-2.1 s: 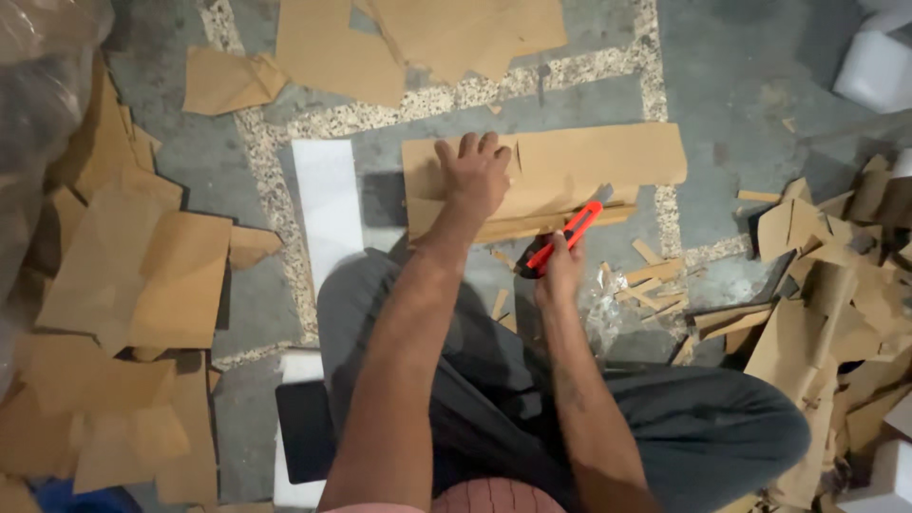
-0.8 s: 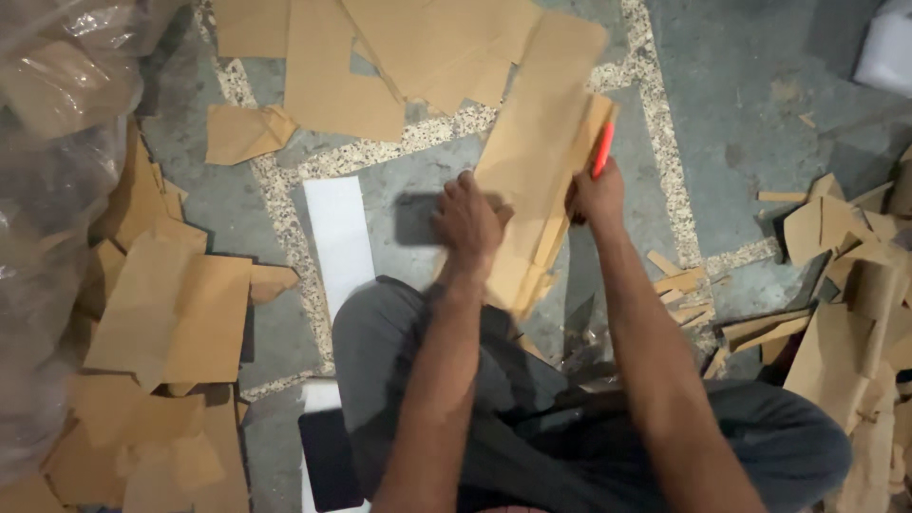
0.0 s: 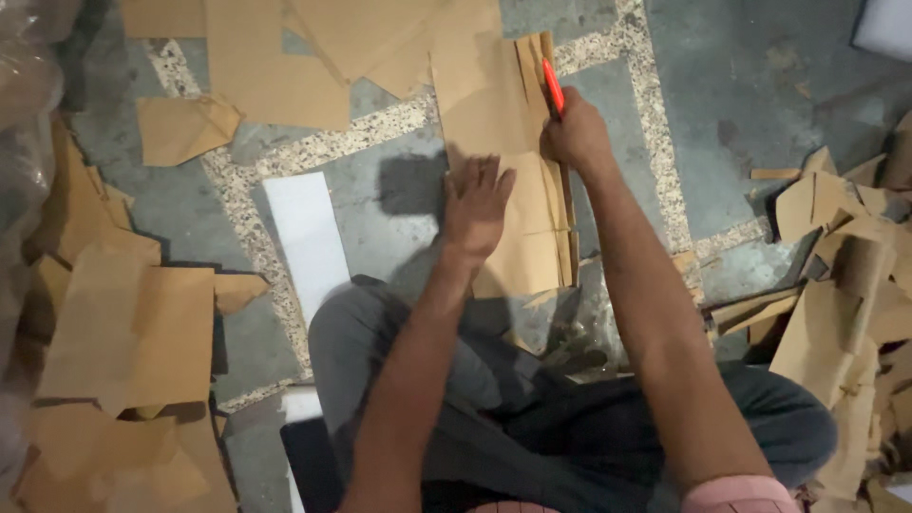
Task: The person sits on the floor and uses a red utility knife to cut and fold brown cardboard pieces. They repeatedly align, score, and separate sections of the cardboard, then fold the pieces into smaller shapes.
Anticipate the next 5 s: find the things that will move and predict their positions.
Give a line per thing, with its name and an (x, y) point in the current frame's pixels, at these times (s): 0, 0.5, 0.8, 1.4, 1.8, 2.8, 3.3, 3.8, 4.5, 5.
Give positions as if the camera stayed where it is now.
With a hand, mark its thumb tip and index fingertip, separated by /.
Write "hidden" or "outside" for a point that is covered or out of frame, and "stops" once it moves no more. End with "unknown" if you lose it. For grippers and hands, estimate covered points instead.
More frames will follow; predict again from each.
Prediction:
red utility knife: (553, 88) (581, 135) (568, 247) (566, 245) (570, 239) (568, 245) (520, 221) (517, 221) (517, 250) (519, 268)
left hand: (501, 198)/(510, 162) (502, 246)/(502, 170) (501, 243)/(504, 169) (492, 264)/(460, 226) (468, 259)/(464, 250) (500, 261)/(503, 183) (500, 245)/(501, 187) (494, 228)/(499, 178) (497, 266)/(494, 185) (498, 265)/(495, 185)
right hand: (553, 118)/(559, 104) (569, 156)/(582, 133) (546, 263)/(575, 242) (542, 265)/(573, 250) (544, 261)/(575, 250) (552, 266)/(584, 238) (514, 252)/(524, 212) (510, 255)/(519, 210) (520, 279)/(521, 235) (520, 299)/(521, 254)

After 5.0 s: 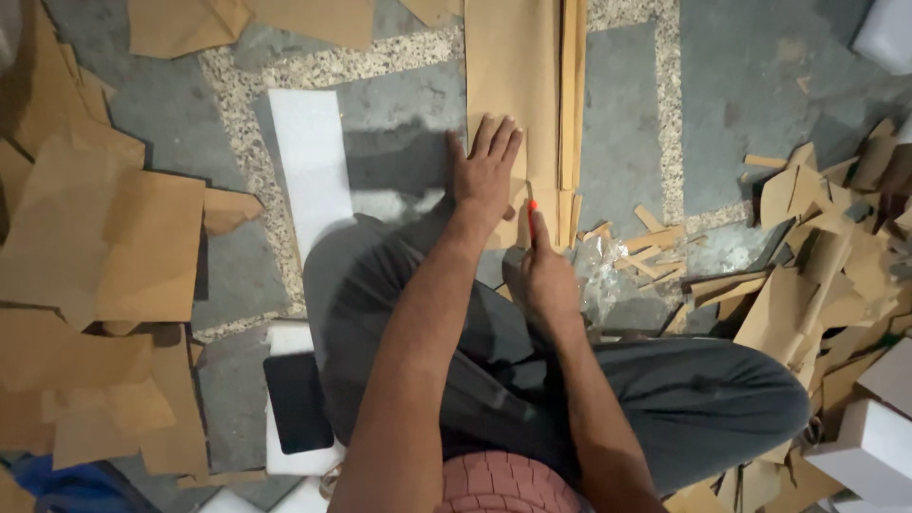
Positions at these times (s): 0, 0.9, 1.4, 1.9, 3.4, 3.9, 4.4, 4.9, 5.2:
red utility knife: (534, 219) (534, 167) (533, 180) (534, 218) (534, 160) (532, 164) (533, 208) (614, 199) (625, 206)
long folded stack of brown cardboard: (522, 103) (524, 94) (522, 92) (523, 96) (524, 82) (525, 85) (525, 85) (526, 83) (541, 85)
left hand: (507, 215)/(517, 129) (505, 208)/(519, 126) (504, 215)/(516, 127) (505, 213)/(517, 127) (505, 194)/(518, 116) (505, 206)/(518, 119) (508, 201)/(519, 117) (509, 205)/(521, 117) (524, 206)/(520, 135)
right hand: (532, 251)/(539, 205) (522, 200)/(541, 156) (534, 216)/(541, 168) (532, 251)/(539, 204) (530, 197)/(543, 151) (536, 200)/(537, 152) (535, 243)/(539, 197) (594, 222)/(626, 193) (559, 179)/(601, 148)

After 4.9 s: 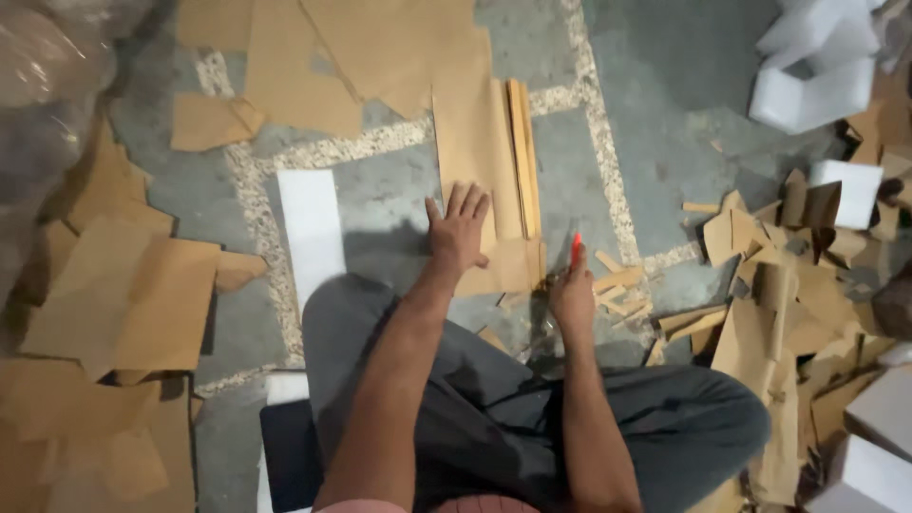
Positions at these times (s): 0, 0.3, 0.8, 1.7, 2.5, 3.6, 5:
long folded stack of brown cardboard: (484, 168) (497, 169) (500, 167) (504, 172) (497, 171) (618, 141) (640, 188)
L-shaped bunch of cardboard cutouts: hidden hidden hidden hidden hidden (506, 273) (507, 333)
left hand: (485, 267)/(485, 194) (497, 265)/(483, 205) (496, 246)/(468, 208) (478, 222)/(472, 211) (482, 214)/(483, 225) (503, 266)/(502, 236) (523, 369)/(518, 344)
right hand: (562, 275)/(585, 248) (524, 239)/(554, 211) (510, 199)/(542, 189) (512, 198)/(496, 202) (521, 198)/(496, 199) (571, 238)/(582, 215) (577, 317)/(569, 286)

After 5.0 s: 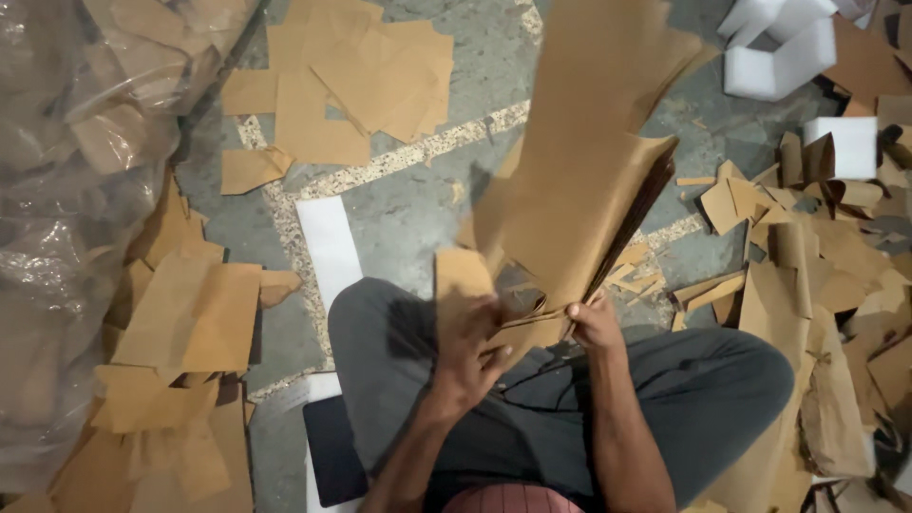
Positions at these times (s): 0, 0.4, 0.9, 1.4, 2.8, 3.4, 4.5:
long folded stack of brown cardboard: (587, 171) (590, 173) (633, 194) (592, 220) (596, 204) stops
L-shaped bunch of cardboard cutouts: (492, 316) (494, 325) (466, 326) (403, 337) (461, 308) (476, 334) (454, 317)
folded orange-brown cardboard piece: (489, 214) (489, 214) (489, 214) (489, 214) (546, 205) (557, 210) (512, 212)
left hand: (511, 348)/(504, 327) (507, 340)/(500, 322) (460, 318)/(461, 297) (377, 326)/(374, 295) (449, 290)/(445, 260) (465, 319)/(467, 302) (426, 297)/(434, 275)
right hand: (569, 304)/(560, 280) (573, 298)/(572, 274) (599, 260)/(602, 239) (555, 261)/(563, 263) (532, 240)/(527, 227) (552, 248)/(547, 242) (503, 331)/(486, 290)

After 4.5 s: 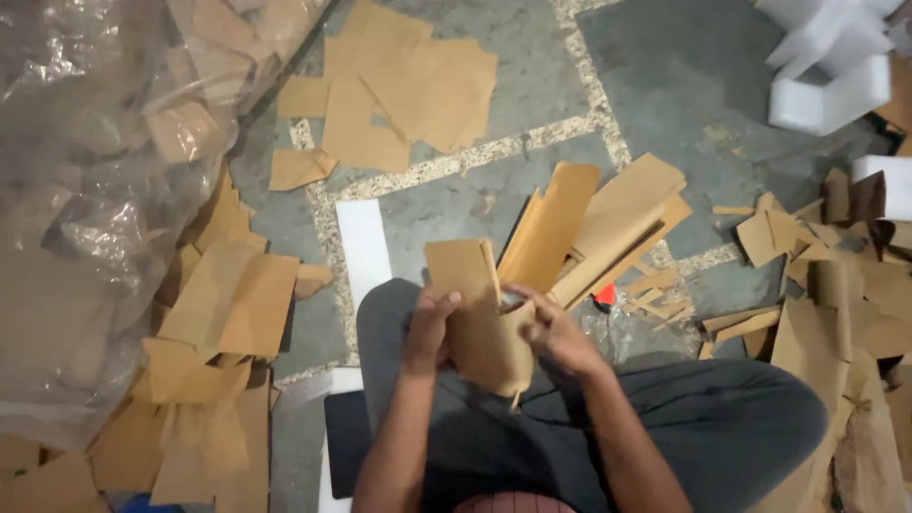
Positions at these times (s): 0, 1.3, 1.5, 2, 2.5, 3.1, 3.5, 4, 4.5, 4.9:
L-shaped bunch of cardboard cutouts: (482, 316) (494, 290) (495, 279) (488, 277) (466, 269) (490, 284) (495, 283) (498, 283) (503, 266) (500, 233)
thin cardboard offcut strip: (514, 400) (544, 353) (544, 334) (568, 269) (651, 275) hidden hidden hidden hidden hidden
left hand: (457, 293)/(466, 273) (464, 274)/(463, 249) (464, 264)/(465, 250) (462, 271)/(464, 253) (442, 268)/(448, 251) (468, 275)/(470, 260) (476, 270)/(474, 258) (472, 268)/(473, 261) (472, 254)/(471, 247) (466, 234)/(460, 215)
right hand: (528, 336)/(514, 294) (578, 302)/(557, 283) (558, 303)/(569, 276) (547, 301)/(564, 278) (660, 281)/(664, 274) (545, 291)/(555, 264) (531, 293)/(564, 262) (563, 281)/(561, 278) (551, 278)/(559, 263) (513, 237)/(522, 211)

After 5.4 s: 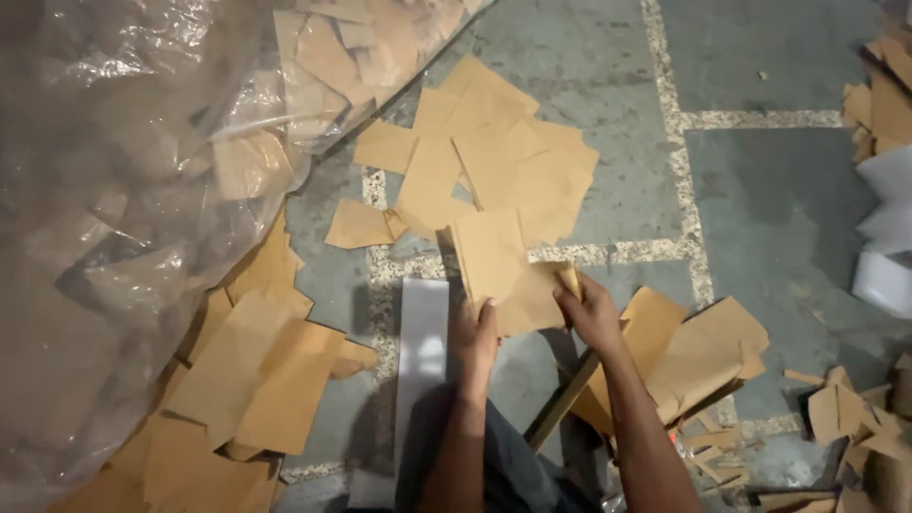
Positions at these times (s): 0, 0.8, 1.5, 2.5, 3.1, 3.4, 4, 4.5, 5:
red utility knife: (669, 415) (669, 415) (669, 415) (669, 415) (672, 413) (675, 383) (684, 374) (692, 366) (692, 366)
long folded stack of brown cardboard: (705, 359) (705, 359) (705, 359) (705, 359) (694, 356) (686, 346) (739, 405) (697, 421) (679, 428)
L-shaped bunch of cardboard cutouts: (510, 276) (499, 147) stops
folded orange-brown cardboard piece: (627, 349) (627, 349) (620, 325) (603, 295) stops
left hand: (491, 301)/(487, 293) (498, 302)/(489, 287) (561, 360)/(560, 344) (556, 350)/(545, 320) (640, 400)/(622, 387) (642, 385)/(642, 363) (664, 466)/(681, 455) (633, 459)/(638, 438) (622, 459)/(630, 439)
right hand: (558, 292)/(557, 287) (610, 296)/(624, 273) (662, 383)/(673, 369) (713, 401)/(729, 395) (675, 427)/(692, 418) (688, 430)/(695, 419) (743, 438)/(711, 406) (701, 426)/(687, 414) (687, 443)/(704, 433)

